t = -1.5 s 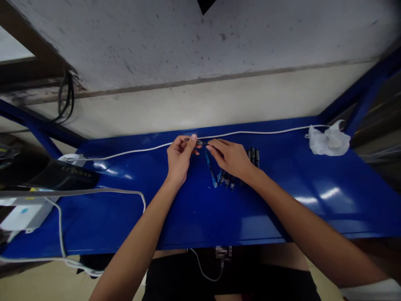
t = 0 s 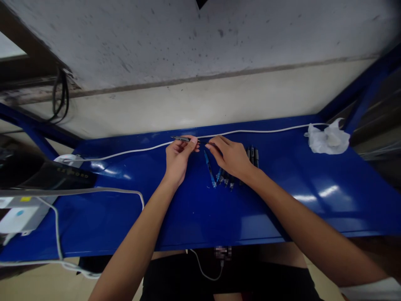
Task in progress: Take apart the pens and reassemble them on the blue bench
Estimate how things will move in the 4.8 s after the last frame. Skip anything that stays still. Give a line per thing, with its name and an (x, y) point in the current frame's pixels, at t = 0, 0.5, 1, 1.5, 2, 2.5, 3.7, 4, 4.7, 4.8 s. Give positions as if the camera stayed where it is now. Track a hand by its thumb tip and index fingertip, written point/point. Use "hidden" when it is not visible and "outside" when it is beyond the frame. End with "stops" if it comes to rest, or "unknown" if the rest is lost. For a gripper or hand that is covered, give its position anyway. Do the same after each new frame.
black pen: (188, 140) (201, 146) (202, 146) (203, 146) (200, 143) (201, 143) (202, 140) (198, 138) (195, 138) (195, 138)
left hand: (198, 139)/(197, 139) (210, 147)/(208, 144) (210, 149)/(208, 144) (208, 148)/(205, 142) (206, 145)/(204, 140) (206, 145)/(204, 140) (203, 141)/(203, 144) (201, 139)/(198, 146) (195, 137)/(193, 141) (194, 136)/(193, 141)

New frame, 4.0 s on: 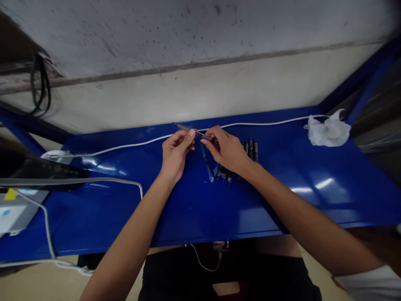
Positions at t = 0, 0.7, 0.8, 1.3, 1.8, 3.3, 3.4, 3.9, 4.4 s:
black pen: (194, 131) (191, 131) (191, 131) (190, 131) (189, 131) (186, 131) (186, 130) (190, 131) (219, 130)
left hand: (196, 132)/(194, 139) (190, 129)/(189, 134) (190, 129)/(188, 134) (187, 128)/(187, 135) (186, 127)/(186, 134) (184, 126)/(186, 129) (184, 126)/(186, 129) (187, 129)/(187, 133) (212, 150)/(209, 137)
right hand: (203, 142)/(204, 138) (204, 139)/(206, 139) (203, 140)/(206, 133) (204, 139)/(206, 137) (204, 139)/(206, 140) (205, 139)/(206, 143) (205, 139)/(207, 145) (209, 132)/(212, 143) (230, 108)/(222, 122)

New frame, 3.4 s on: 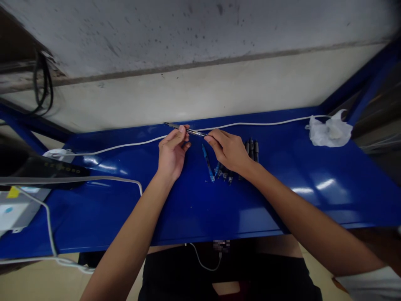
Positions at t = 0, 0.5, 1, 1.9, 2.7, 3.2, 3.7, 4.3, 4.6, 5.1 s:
black pen: (187, 130) (191, 131) (220, 129) (241, 134) (235, 123) (275, 155) (263, 163) (250, 162) (255, 159) (255, 159)
blue pen: (208, 162) (208, 162) (208, 162) (207, 165) (196, 165) (202, 149) (195, 142) (201, 144) (203, 145) (197, 131)
left hand: (185, 125)/(187, 128) (189, 128)/(189, 133) (213, 149)/(210, 136) (205, 149)/(206, 150) (202, 153)/(204, 145) (207, 150)/(209, 145) (192, 133)/(192, 126) (192, 133)/(193, 127) (191, 133)/(192, 129) (191, 130)/(191, 129)
right hand: (206, 138)/(208, 144) (210, 131)/(213, 142) (231, 107)/(224, 121) (248, 112)/(251, 128) (247, 104)/(243, 120) (263, 168)/(265, 148) (251, 182)/(262, 150) (248, 185)/(250, 154) (255, 170)/(254, 153) (199, 136)/(203, 137)

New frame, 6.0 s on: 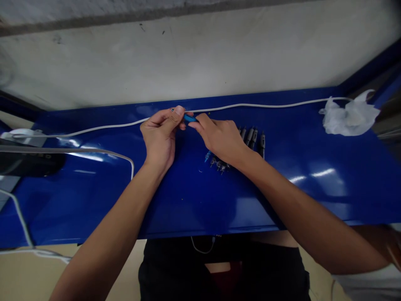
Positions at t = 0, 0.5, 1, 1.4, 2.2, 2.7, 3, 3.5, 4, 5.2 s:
left hand: (184, 106)/(183, 118) (186, 105)/(185, 117) (181, 104)/(183, 117) (188, 107)/(191, 112) (191, 110)/(191, 119) (190, 110)/(184, 126) (188, 108)/(178, 130) (192, 111)/(188, 114) (193, 113)/(192, 113) (195, 114)/(190, 120)

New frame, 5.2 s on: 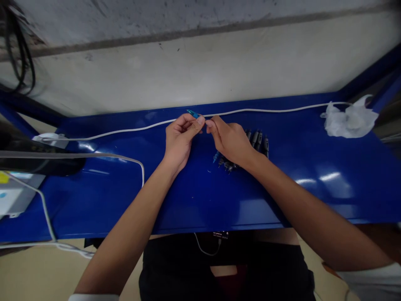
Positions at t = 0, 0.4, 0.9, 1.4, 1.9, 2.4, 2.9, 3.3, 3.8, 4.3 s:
blue pen: (200, 118) (199, 119) (198, 121) (198, 120) (199, 120) (194, 121) (176, 114) (175, 114) (178, 113) (178, 112)
left hand: (207, 118)/(201, 124) (205, 119)/(197, 126) (203, 115)/(196, 129) (203, 116)/(199, 120) (200, 115)/(196, 119) (196, 111)/(193, 121) (164, 100)/(169, 108) (158, 101)/(166, 107) (168, 101)/(174, 106) (174, 102)/(175, 108)

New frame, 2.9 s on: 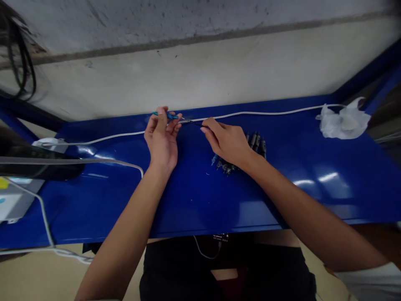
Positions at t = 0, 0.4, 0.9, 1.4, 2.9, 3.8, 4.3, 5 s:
blue pen: (175, 118) (173, 118) (176, 117) (176, 116) (172, 113) (188, 119) (190, 121) (196, 124)
left hand: (162, 105)/(167, 112) (156, 105)/(165, 111) (167, 106)/(173, 110) (172, 106)/(173, 112) (171, 109)/(164, 108) (195, 116)/(192, 122) (197, 116)/(195, 125) (206, 124)/(203, 123)

